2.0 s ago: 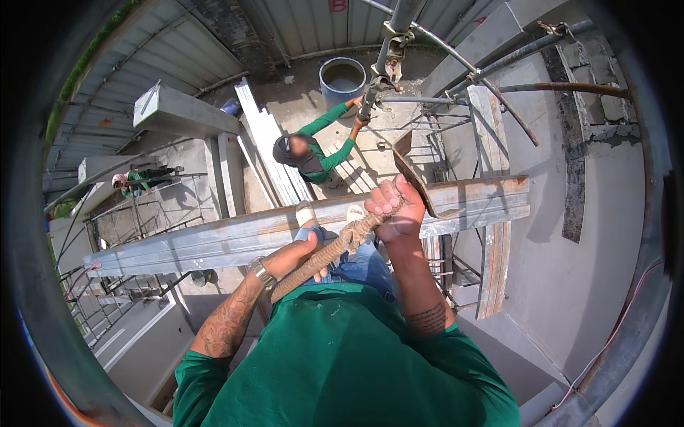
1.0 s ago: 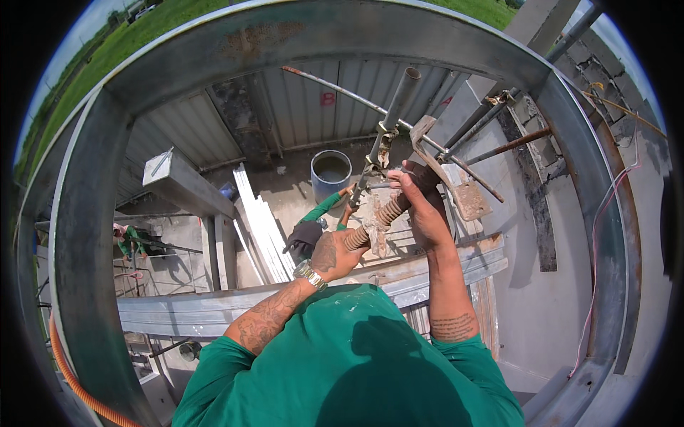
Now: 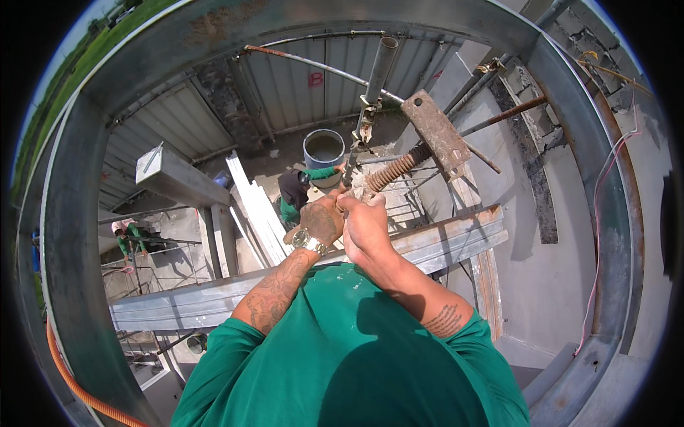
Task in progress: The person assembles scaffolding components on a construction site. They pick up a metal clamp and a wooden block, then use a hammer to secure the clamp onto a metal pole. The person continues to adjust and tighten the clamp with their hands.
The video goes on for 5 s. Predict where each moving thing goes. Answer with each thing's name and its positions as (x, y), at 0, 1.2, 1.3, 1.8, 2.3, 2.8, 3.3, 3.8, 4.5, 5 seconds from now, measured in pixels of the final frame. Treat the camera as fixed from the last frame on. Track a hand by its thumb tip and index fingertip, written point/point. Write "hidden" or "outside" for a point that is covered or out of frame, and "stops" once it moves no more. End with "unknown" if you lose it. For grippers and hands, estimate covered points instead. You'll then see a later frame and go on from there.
rusty U-head screw jack: (387, 174) (382, 233) (373, 234) (355, 236) (370, 237) (398, 245) (403, 257) (400, 261) (396, 259) (392, 251)
claw hammer with black handle: hidden (402, 261) (402, 261) (384, 260) (413, 258) (421, 278) (412, 290) (398, 289) (395, 285) (449, 291)
left hand: (348, 207)/(343, 198) (357, 254)/(348, 252) (350, 252)/(341, 249) (342, 247)/(335, 245) (354, 244)/(348, 240) (381, 250)/(375, 244) (382, 268)/(383, 262) (378, 273)/(379, 265) (372, 269)/(372, 264) (370, 261)/(366, 259)
right hand: (340, 202)/(358, 191) (376, 316)/(373, 321) (369, 320)/(365, 326) (368, 276)/(376, 279) (375, 288)/(371, 296) (378, 300)/(376, 308) (376, 302)/(372, 309) (364, 303)/(362, 313) (365, 304)/(366, 312) (419, 313)/(411, 315)

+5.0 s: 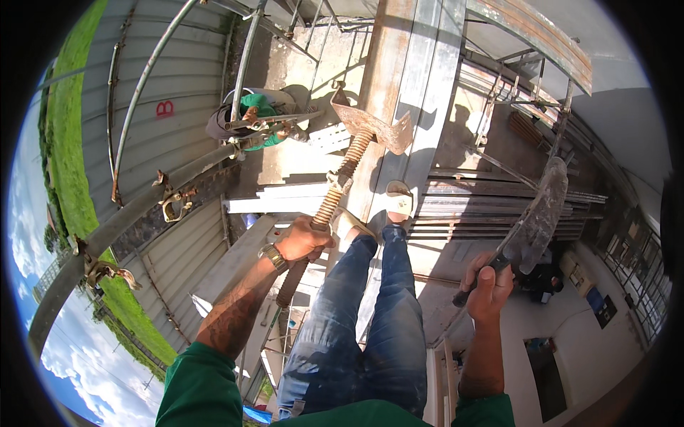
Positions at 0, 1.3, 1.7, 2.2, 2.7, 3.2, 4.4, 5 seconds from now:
rusty U-head screw jack: (344, 174) (345, 188) (320, 181) (315, 194) (357, 225) (346, 309) (300, 397) outside
claw hammer with black handle: (518, 235) (395, 229) (403, 210) (388, 143) (392, 156) hidden hidden hidden
left hand: (333, 240)/(327, 244) (343, 251)/(337, 252) (321, 243)/(315, 245) (314, 246)/(305, 252) (342, 301)/(327, 303) (310, 395)/(296, 383) outside outside/(221, 412)
right hand: (490, 270)/(480, 264) (404, 257)/(418, 253) (408, 229)/(417, 229) (398, 162)/(404, 157) (373, 238)/(355, 216) (362, 281)/(321, 255) (385, 396)/(364, 349) outside/(192, 413)

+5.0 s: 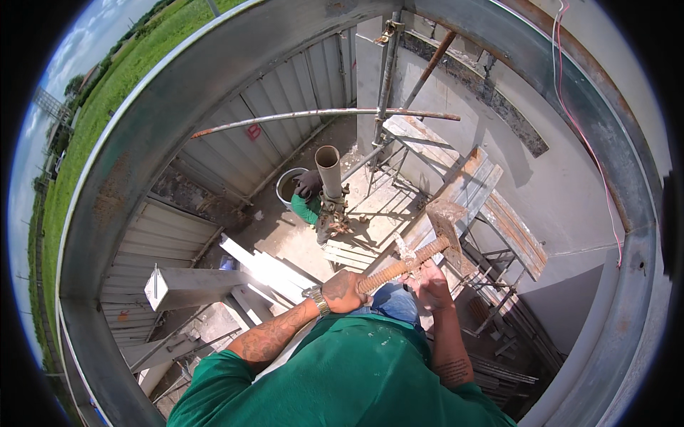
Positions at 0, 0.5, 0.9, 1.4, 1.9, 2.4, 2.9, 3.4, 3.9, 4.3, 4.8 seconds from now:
rusty U-head screw jack: (409, 262) (413, 213) (420, 115) (370, 17) (400, 58) (385, 133) (348, 116) (325, 100) (332, 106) (332, 106) (326, 103)
steel scaffold pole with clamps: (332, 192) (332, 192) (332, 192) (332, 192) (332, 192) (332, 192) (332, 192) (328, 162) (346, 155) (331, 173) (333, 166)
left hand: (371, 298)/(363, 289) (387, 261)/(372, 258) (405, 196)/(387, 170) (387, 110)/(374, 95) (413, 150)/(400, 128) (374, 177)/(338, 143) (335, 148)/(309, 135) (315, 133)/(307, 127) (348, 150)/(326, 148) (292, 115)/(303, 112) (319, 189)/(329, 191)
right hand: (423, 279)/(412, 254) (419, 223)/(404, 200) (444, 115)/(412, 83) (381, 39)/outside (410, 94)/(384, 42) (401, 171)/(389, 156) (351, 152)/(345, 138) (366, 102)/(360, 57) (370, 118)/(380, 108) (370, 123)/(375, 113) (372, 118)/(373, 108)

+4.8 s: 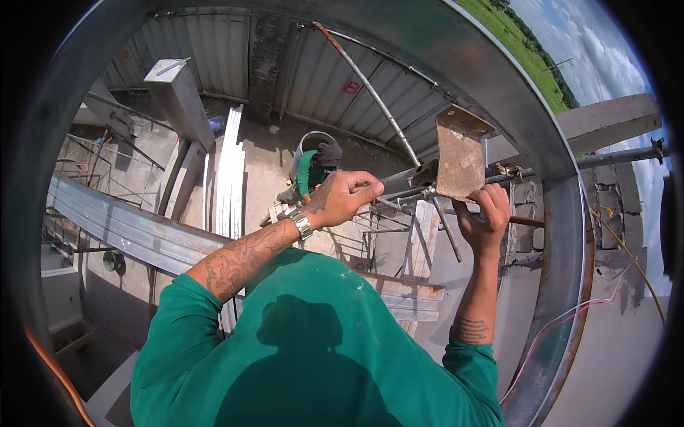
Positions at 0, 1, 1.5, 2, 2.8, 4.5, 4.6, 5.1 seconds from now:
rusty U-head screw jack: (457, 160) (468, 176) (469, 175) (461, 180) (461, 163) (506, 183) (504, 182) (486, 195)
steel scaffold pole with clamps: (393, 185) (388, 193) (403, 191) (391, 190) (429, 178) (482, 180) (482, 180) (437, 187)
left hand: (380, 186)/(376, 194) (435, 136)/(433, 145) (413, 163)/(405, 184) (413, 127)/(421, 145) (423, 87)/(424, 60) (499, 52)/(497, 27) (496, 57)/(501, 36) (446, 228)/(454, 208)
right hand: (461, 202)/(473, 201) (480, 222)/(486, 213) (474, 214)/(485, 212) (474, 219)/(484, 213) (470, 205)/(479, 166) (493, 211)/(504, 189) (492, 213)/(502, 190) (476, 226)/(485, 208)

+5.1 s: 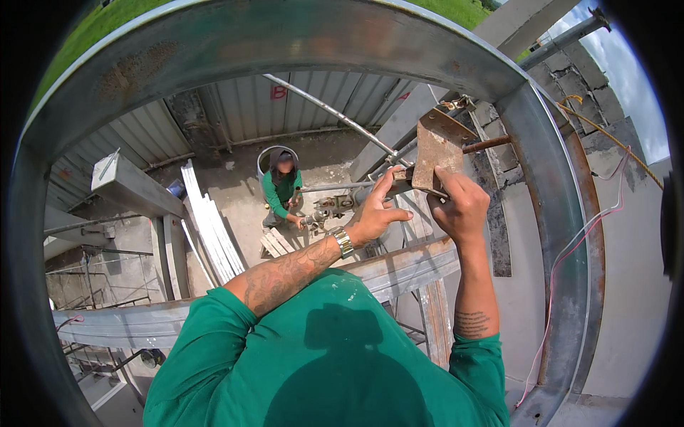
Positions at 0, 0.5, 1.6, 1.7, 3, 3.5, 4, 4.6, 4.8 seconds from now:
rusty U-head screw jack: (436, 158) (444, 176) (454, 122) (453, 121) (456, 110) (397, 94) (367, 93) (386, 94) (385, 96)
steel scaffold pole with clamps: (361, 199) (380, 211) (403, 169) (403, 166) (410, 140) (365, 137) (359, 147) (377, 153) (367, 152)
left hand: (409, 211)/(410, 184) (414, 153)/(426, 157) outside outside outside/(321, 5) outside (347, 94)/(416, 54) (366, 90)/(403, 60) (358, 83)/(396, 64)
right hand: (439, 195)/(439, 175) (443, 219)/(453, 220) (459, 158)/(452, 127) (463, 157)/(454, 125) (459, 124)/(464, 114) (406, 118)/(412, 108) (386, 112)/(391, 103) (395, 127)/(409, 106) (390, 139)/(421, 126)

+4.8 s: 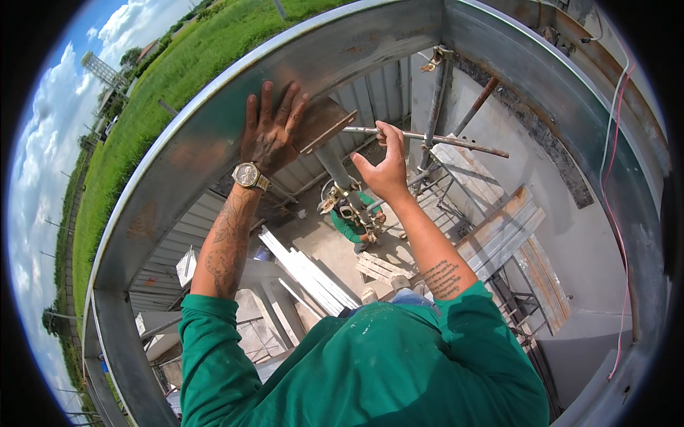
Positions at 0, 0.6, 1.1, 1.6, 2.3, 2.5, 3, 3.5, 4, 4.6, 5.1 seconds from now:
rusty U-head screw jack: (323, 125) (318, 121) (318, 126) (324, 121) (326, 116) (327, 114) (335, 106) (332, 110) (337, 119) (361, 101) (360, 112)
steel scaffold pole with clamps: (342, 181) (348, 169) (346, 173) (348, 172) (344, 168) (347, 167) (339, 169) (329, 177) (329, 190) (334, 181) (335, 193)
left hand: (296, 130)/(306, 94) (277, 121)/(290, 73) (302, 127)/(308, 90) (285, 123)/(299, 85) (286, 125)/(302, 84) (284, 129)/(300, 75) (263, 66)/(251, 53) (262, 67)/(263, 60) (268, 72)/(264, 60) (257, 72)/(254, 60) (262, 66)/(259, 54)
right hand: (357, 156)/(378, 125) (333, 160)/(333, 127) (319, 154)/(320, 134) (323, 146)/(326, 130) (323, 141)/(326, 123) (326, 138)/(330, 122) (329, 127)/(333, 116) (329, 135)/(331, 125) (327, 156)/(324, 144) (349, 141)/(347, 128) (358, 156)/(349, 141)

